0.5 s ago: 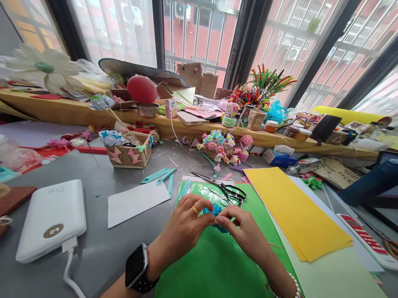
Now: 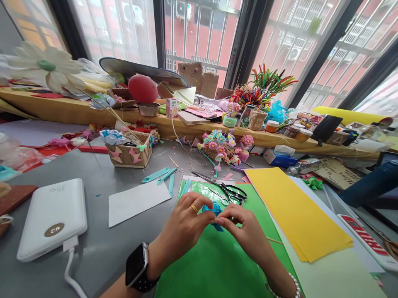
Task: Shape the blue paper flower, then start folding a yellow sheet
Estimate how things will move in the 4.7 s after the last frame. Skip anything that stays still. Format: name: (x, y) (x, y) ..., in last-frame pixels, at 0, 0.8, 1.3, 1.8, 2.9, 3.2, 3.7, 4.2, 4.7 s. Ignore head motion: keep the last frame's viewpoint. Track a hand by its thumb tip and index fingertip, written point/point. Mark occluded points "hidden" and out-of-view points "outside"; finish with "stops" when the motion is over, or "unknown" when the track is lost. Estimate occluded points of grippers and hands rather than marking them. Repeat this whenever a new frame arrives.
thin wooden stick: (252, 234) (255, 227) (256, 233) (253, 232) (238, 223) (239, 223) (239, 225) (238, 227) (235, 229)
left hand: (210, 215)/(214, 221) (209, 222)/(209, 224) (211, 224)/(211, 226) (210, 219)/(210, 223) (207, 202)/(208, 199) (208, 207)/(214, 195) (210, 213)/(212, 202) stops
right hand: (216, 218)/(216, 225) (215, 221)/(214, 228) (214, 222)/(218, 231) (214, 221)/(214, 227) (217, 224)/(215, 227) (217, 224)/(214, 227) (218, 227)/(215, 229) (221, 227)/(218, 229) (214, 231)/(221, 227)

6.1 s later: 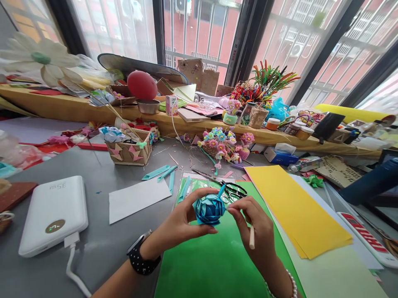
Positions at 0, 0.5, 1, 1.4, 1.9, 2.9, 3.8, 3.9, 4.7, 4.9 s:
blue paper flower: (210, 209) (209, 202) (207, 205) (205, 202) (214, 196) (212, 207) (217, 248) (217, 249) (216, 238) (216, 235)
thin wooden stick: (252, 232) (249, 228) (250, 232) (247, 232) (245, 223) (238, 224) (238, 234) (239, 235) (239, 232) (237, 229)
left hand: (217, 233)/(219, 194) (204, 196)/(214, 215) (213, 210)/(193, 228) (215, 215)/(194, 219) (210, 209)/(209, 188) (210, 212)/(212, 215) (217, 233)/(214, 233) (217, 233)/(214, 233) (214, 224)/(210, 226) (214, 222)/(208, 224)
right hand: (232, 207)/(230, 213) (226, 209)/(223, 206) (224, 217)/(224, 213) (225, 215)/(221, 212) (225, 209)/(222, 202) (215, 218)/(212, 212) (216, 230)/(218, 228) (217, 231)/(219, 229) (217, 222)/(219, 223) (218, 219)/(218, 221)

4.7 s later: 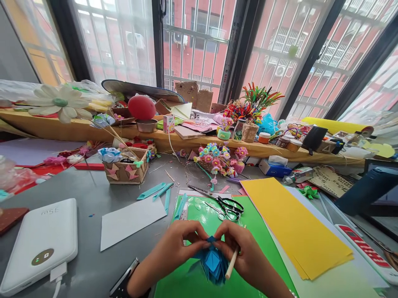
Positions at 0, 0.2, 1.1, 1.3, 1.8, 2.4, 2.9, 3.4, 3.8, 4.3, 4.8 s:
blue paper flower: (213, 261) (212, 257) (211, 255) (211, 255) (210, 252) (208, 254) (208, 254) (206, 252) (211, 244) (210, 234) (207, 236)
thin wooden stick: (236, 252) (234, 250) (234, 250) (234, 250) (233, 249) (234, 251) (232, 253) (234, 248) (238, 245) (244, 244) (241, 243)
left hand: (211, 245)/(206, 248) (210, 243)/(205, 246) (208, 240)/(208, 239) (208, 243)/(207, 239) (207, 241)/(205, 239) (207, 242)/(205, 239) (207, 241)/(209, 235) (204, 235)/(205, 239) (210, 236)/(210, 226) (214, 251)/(213, 224) (210, 253)/(208, 222)
right hand: (214, 243)/(215, 244) (214, 239)/(215, 242) (216, 235)/(215, 238) (215, 235)/(215, 238) (214, 235)/(214, 237) (213, 242)/(212, 241) (213, 241)/(212, 242) (214, 238)/(212, 240) (219, 230)/(216, 232) (223, 229)/(218, 217) (222, 228)/(217, 227)

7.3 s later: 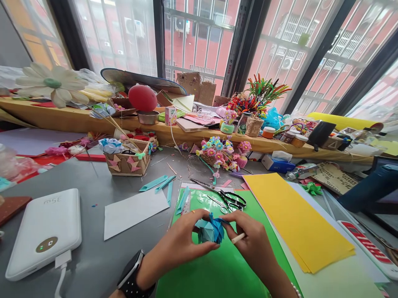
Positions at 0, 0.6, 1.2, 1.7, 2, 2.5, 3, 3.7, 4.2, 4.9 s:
thin wooden stick: (245, 234) (247, 237) (249, 240) (248, 240) (247, 242) (247, 236) (248, 235) (249, 242) (248, 237) (247, 240)
left hand: (215, 245)/(213, 219) (215, 240)/(213, 216) (210, 231)/(217, 217) (210, 232)/(217, 217) (211, 233)/(217, 217) (210, 232)/(217, 215) (211, 235)/(216, 218) (207, 229)/(212, 211) (207, 208)/(213, 208) (209, 208)/(212, 232)
right hand: (225, 223)/(219, 222) (226, 224)/(217, 220) (228, 225)/(220, 219) (229, 224)/(220, 219) (228, 227)/(220, 220) (229, 223)/(219, 217) (225, 224)/(219, 220) (228, 230)/(218, 211) (225, 226)/(219, 213) (220, 236)/(226, 232)

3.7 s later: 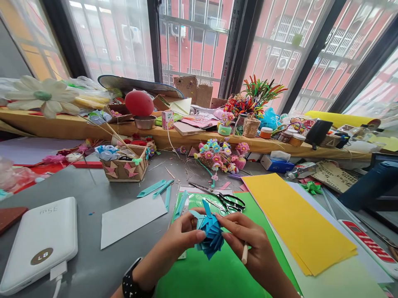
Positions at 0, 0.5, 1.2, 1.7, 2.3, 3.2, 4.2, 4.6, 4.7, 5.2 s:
blue paper flower: (210, 232) (203, 232) (204, 240) (212, 227) (210, 226) (210, 228) (203, 219) (207, 222) stops
thin wooden stick: (246, 247) (246, 242) (244, 244) (245, 248) (245, 261) (246, 246) (241, 236) (241, 234) (241, 234) (248, 236)
left hand: (204, 235)/(210, 215) (204, 213)/(210, 212) (207, 212)/(210, 237) (208, 229)/(214, 212) (206, 244)/(209, 207) (216, 250)/(215, 210) (212, 233)/(208, 207) (213, 228)/(210, 217) (210, 219)/(210, 220) (207, 214)/(216, 219)
right hand: (225, 235)/(215, 216) (222, 231)/(217, 217) (217, 241)/(224, 237) (219, 243)/(223, 246) (221, 247)/(219, 248) (222, 246)/(227, 224) (219, 236)/(223, 223) (221, 230)/(221, 226) (221, 231)/(221, 227) (230, 227)/(225, 223)

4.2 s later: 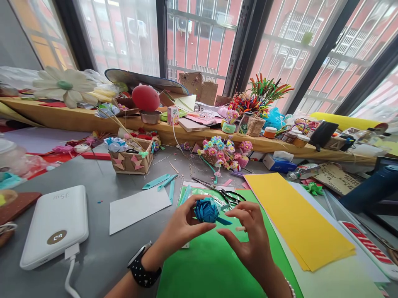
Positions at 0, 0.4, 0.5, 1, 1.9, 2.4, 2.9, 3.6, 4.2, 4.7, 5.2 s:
blue paper flower: (206, 211) (211, 215) (212, 215) (212, 216) (217, 215) (215, 216) (215, 217) (218, 219) (202, 208) stops
thin wooden stick: (244, 228) (243, 227) (243, 226) (250, 229) (248, 240) (245, 241) (245, 243) (254, 240) (260, 212) (239, 221) (233, 230)
left hand: (216, 224)/(211, 200) (216, 219)/(213, 210) (214, 212)/(213, 213) (210, 207)/(219, 212) (218, 232)/(218, 201) (220, 236)/(216, 202) (212, 232)/(218, 205) (218, 245)/(220, 203) (212, 218)/(203, 196) (207, 207)/(204, 197) (213, 219)/(209, 195)
right hand: (222, 227)/(226, 216) (224, 223)/(224, 219) (224, 223)/(224, 219) (233, 220)/(228, 216) (224, 226)/(226, 230) (226, 222)/(230, 224) (220, 227)/(225, 223) (223, 226)/(229, 228) (247, 214)/(244, 199) (237, 219)/(235, 217) (221, 231)/(214, 229)

